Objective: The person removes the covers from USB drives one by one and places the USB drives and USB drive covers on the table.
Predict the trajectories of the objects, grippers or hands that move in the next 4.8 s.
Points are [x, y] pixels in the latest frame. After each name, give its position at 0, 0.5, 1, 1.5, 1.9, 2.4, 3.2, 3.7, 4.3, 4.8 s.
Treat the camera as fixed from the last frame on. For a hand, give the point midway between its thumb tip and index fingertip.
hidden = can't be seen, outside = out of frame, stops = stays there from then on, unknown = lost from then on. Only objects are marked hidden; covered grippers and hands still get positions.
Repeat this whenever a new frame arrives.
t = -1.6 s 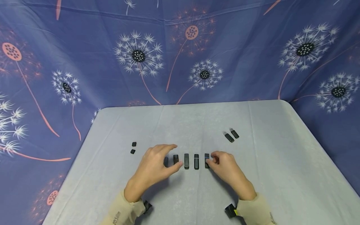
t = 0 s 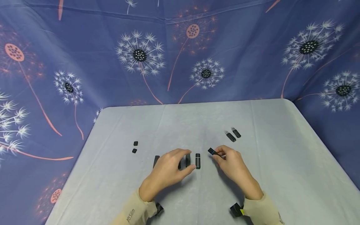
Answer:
black USB drive with blue collar: [217, 155] [216, 152] [213, 151] [207, 151] [201, 152] [201, 154] [200, 157] stops
black USB drive cap: [211, 151] [211, 148] [208, 147] [200, 148] [194, 150] [193, 153] [193, 154] [192, 155] [191, 154] [189, 156]
left hand: [197, 161] [198, 156] [196, 153] [196, 151] [196, 149] [198, 154] [198, 157] [198, 159] [197, 158] [196, 161]
right hand: [218, 156] [217, 152] [214, 152] [207, 152] [202, 154] [200, 157] [200, 159] [199, 160] [196, 159] [195, 162]

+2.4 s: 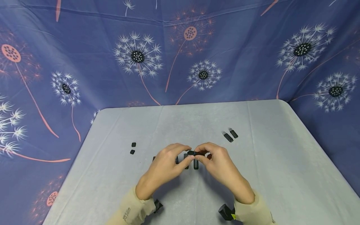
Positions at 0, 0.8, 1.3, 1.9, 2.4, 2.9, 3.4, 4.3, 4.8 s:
black USB drive with blue collar: [199, 154] [198, 157] [198, 157] [197, 157] [197, 157] [197, 158] [215, 152] [212, 151] [217, 148]
black USB drive cap: [191, 153] [191, 154] [190, 155] [189, 154] [187, 156] [186, 155] [168, 145] [176, 148] [168, 149]
left hand: [196, 154] [196, 157] [196, 158] [195, 158] [194, 161] [192, 160] [175, 149] [181, 148] [172, 151]
right hand: [197, 157] [198, 159] [197, 160] [194, 159] [193, 162] [193, 162] [212, 155] [211, 154] [216, 150]

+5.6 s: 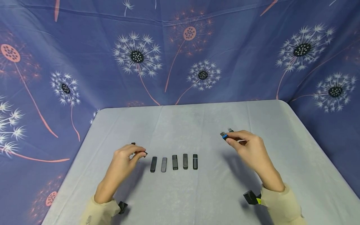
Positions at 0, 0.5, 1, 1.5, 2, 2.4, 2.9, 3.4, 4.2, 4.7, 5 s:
black USB drive with blue collar: [229, 138] [234, 136] [237, 136] [237, 135] [240, 135] [241, 136] [244, 136] [244, 136] [241, 137] stops
black USB drive cap: [145, 153] [135, 155] [130, 157] stops
left hand: [148, 154] [137, 156] [131, 156] stops
right hand: [231, 139] [237, 136] [241, 134] [243, 133] [245, 134] [246, 134] [250, 135] [249, 134] [246, 135] stops

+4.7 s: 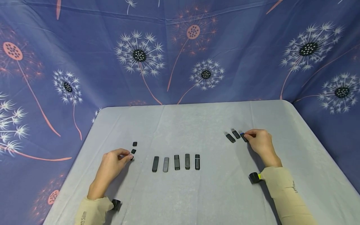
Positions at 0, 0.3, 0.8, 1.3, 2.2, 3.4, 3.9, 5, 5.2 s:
left hand: [133, 156] [134, 155] [134, 155] [136, 149] [168, 152] [199, 155] [200, 159] [198, 158] [195, 157]
right hand: [250, 135] [250, 135] [250, 135] [252, 134] [239, 141] [204, 165] stops

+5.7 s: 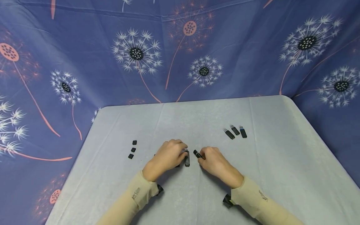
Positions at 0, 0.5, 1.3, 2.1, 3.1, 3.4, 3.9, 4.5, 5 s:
black USB drive with silver band: [200, 157] [200, 150] [200, 147] [200, 149] [201, 150] [201, 150] [200, 150] [198, 155] [197, 157]
black USB drive cap: [196, 153] [194, 145] [193, 142] [192, 145] [192, 148] [192, 148] [191, 149] [188, 152] [187, 153]
left hand: [190, 153] [187, 144] [189, 141] [197, 146] [198, 150] [198, 150] [197, 150] [194, 154] [193, 155]
right hand: [203, 160] [202, 152] [201, 149] [199, 151] [197, 154] [197, 154] [196, 155] [194, 159] [193, 160]

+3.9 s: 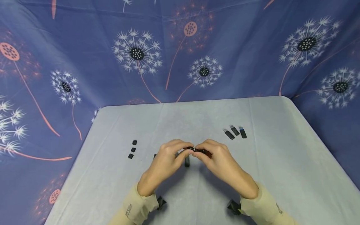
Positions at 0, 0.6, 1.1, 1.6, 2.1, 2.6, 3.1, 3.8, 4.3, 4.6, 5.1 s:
black USB drive with silver band: [200, 151] [198, 155] [197, 157] [197, 156] [201, 154] [200, 155] [199, 158] [200, 158] [200, 159] [200, 159] [207, 159]
black USB drive cap: [191, 149] [188, 152] [188, 153] [188, 152] [191, 151] [190, 151] [190, 152] [191, 152] [192, 153] [191, 153] [172, 144]
right hand: [196, 155] [194, 159] [193, 160] [194, 160] [195, 158] [195, 159] [193, 158] [193, 157] [194, 158] [196, 160] [202, 161]

